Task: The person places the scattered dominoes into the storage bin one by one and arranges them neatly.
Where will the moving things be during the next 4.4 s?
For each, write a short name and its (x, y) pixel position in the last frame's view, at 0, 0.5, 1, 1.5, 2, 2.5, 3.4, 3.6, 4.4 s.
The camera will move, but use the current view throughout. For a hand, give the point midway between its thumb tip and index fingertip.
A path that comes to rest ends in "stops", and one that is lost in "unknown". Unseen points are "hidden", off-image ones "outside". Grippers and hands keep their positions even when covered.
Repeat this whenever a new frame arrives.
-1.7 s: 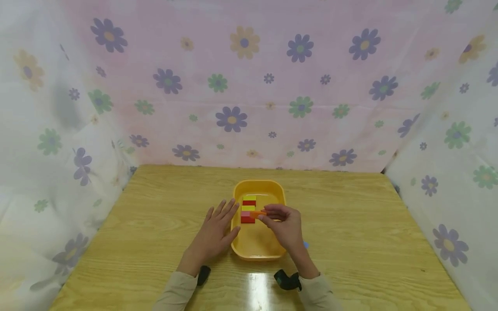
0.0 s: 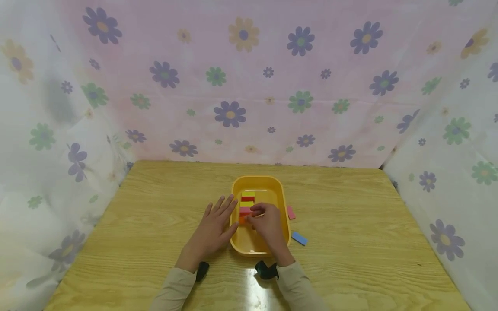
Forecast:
right hand: (243, 213) (247, 217) (247, 216) (248, 217) (248, 216) (250, 216) (289, 201) (293, 210) (294, 243)

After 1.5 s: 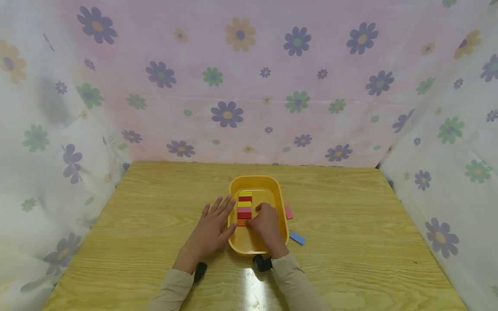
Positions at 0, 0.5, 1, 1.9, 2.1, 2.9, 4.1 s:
right hand: (246, 217) (246, 216) (248, 216) (286, 201) (291, 210) (292, 242) (290, 242)

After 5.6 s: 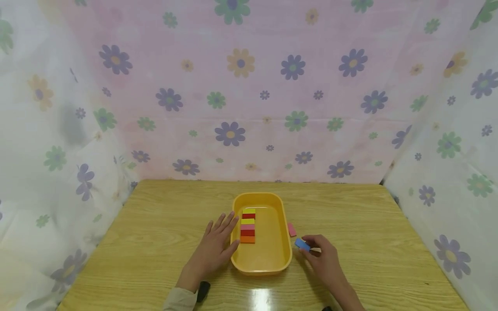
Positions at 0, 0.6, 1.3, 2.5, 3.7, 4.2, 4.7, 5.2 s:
blue domino: (303, 245) (298, 247) (271, 237) (247, 231) (248, 245) stops
right hand: (295, 245) (293, 245) (266, 235) (248, 226) (249, 237) (249, 236) stops

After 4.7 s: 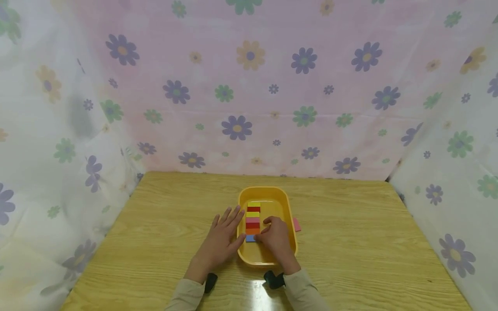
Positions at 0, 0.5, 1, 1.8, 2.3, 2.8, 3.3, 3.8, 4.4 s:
pink domino: (296, 225) (296, 225) (296, 225) (296, 225) (297, 223) (299, 222) (300, 224) (303, 227) (307, 223)
right hand: (254, 230) (256, 228) (275, 210) (294, 222) (292, 224) (292, 223) (293, 224) (298, 228) (300, 222)

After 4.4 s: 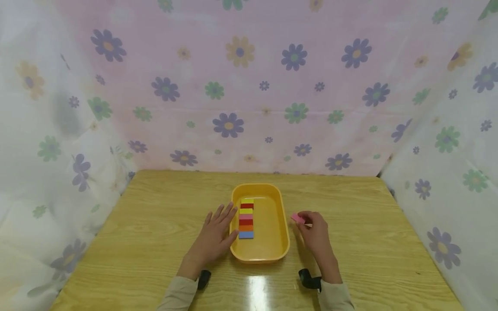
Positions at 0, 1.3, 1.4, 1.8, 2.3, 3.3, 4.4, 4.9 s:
pink domino: (298, 219) (289, 216) (286, 215) (274, 216) (261, 218) (248, 244) (245, 241) (245, 240)
right hand: (292, 219) (286, 214) (284, 214) (274, 214) (260, 216) (246, 234) stops

